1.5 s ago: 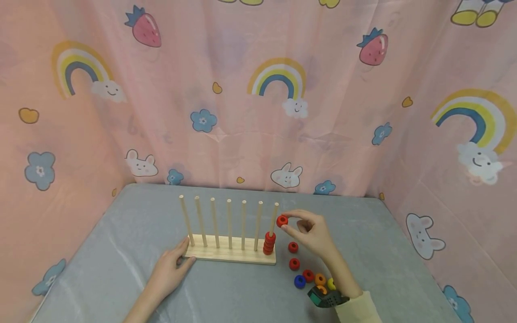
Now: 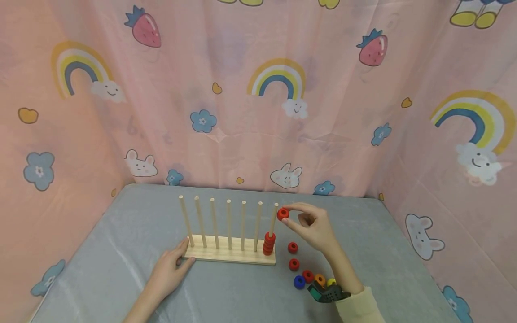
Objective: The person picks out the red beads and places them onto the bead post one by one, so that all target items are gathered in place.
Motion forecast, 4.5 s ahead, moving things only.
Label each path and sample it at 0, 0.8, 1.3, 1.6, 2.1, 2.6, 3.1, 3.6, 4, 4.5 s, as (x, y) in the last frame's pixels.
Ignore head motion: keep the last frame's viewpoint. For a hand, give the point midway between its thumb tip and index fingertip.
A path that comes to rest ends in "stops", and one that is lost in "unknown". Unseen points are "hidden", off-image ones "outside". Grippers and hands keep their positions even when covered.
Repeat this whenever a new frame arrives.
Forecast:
red wooden bead: (283, 214) (284, 208) (285, 205) (285, 202) (280, 202) (277, 204) (276, 206) (276, 208) stops
right hand: (290, 214) (291, 209) (292, 205) (292, 202) (287, 201) (284, 204) stops

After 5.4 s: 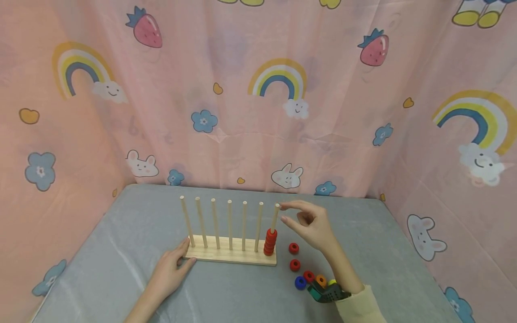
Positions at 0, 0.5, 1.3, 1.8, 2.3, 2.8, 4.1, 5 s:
right hand: (288, 212) (297, 217) (309, 226) (312, 226) (313, 227) (309, 232) (300, 247) (300, 247)

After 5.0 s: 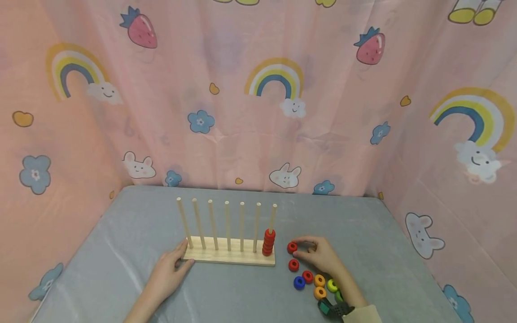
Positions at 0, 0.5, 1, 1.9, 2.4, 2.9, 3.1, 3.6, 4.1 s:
red wooden bead: (292, 247) (294, 243) (296, 240) (300, 232) (301, 229) (299, 230) (299, 228) (295, 225) (291, 222)
right hand: (298, 247) (300, 244) (302, 240) (306, 232) (308, 229) (306, 230) (305, 228) (302, 226) (298, 223)

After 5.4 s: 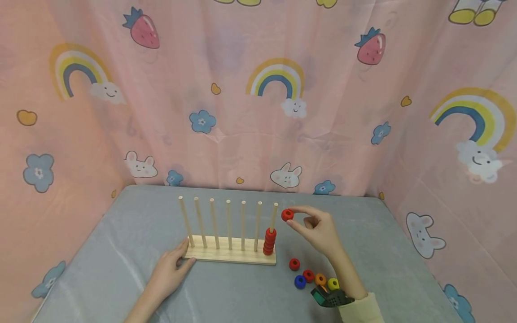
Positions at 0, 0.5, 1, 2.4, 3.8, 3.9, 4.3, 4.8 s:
red wooden bead: (288, 214) (287, 212) (285, 210) (284, 206) (283, 198) (282, 199) (278, 201) (276, 203)
right hand: (294, 215) (293, 213) (293, 210) (292, 207) (291, 200) (290, 200) (286, 201) (283, 204)

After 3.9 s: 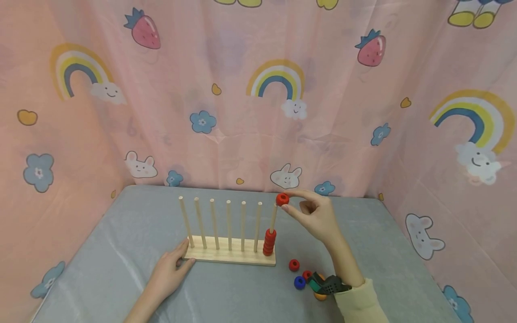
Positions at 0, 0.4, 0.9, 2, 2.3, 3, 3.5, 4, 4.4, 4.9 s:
red wooden bead: (282, 199) (278, 201) (276, 204) (275, 207) (275, 207) (271, 229) stops
right hand: (290, 201) (286, 202) (283, 205) stops

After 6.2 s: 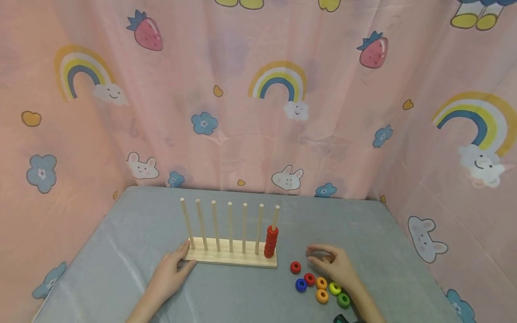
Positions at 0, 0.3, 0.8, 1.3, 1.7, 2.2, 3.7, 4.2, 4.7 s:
red wooden bead: (296, 267) (296, 267) (296, 267) (296, 267) (296, 267) (295, 267) (301, 256) (301, 254) (300, 249)
right hand: (314, 251) (311, 256) (308, 262) (305, 262) (302, 264) (299, 266) (305, 256) (306, 253) (305, 248)

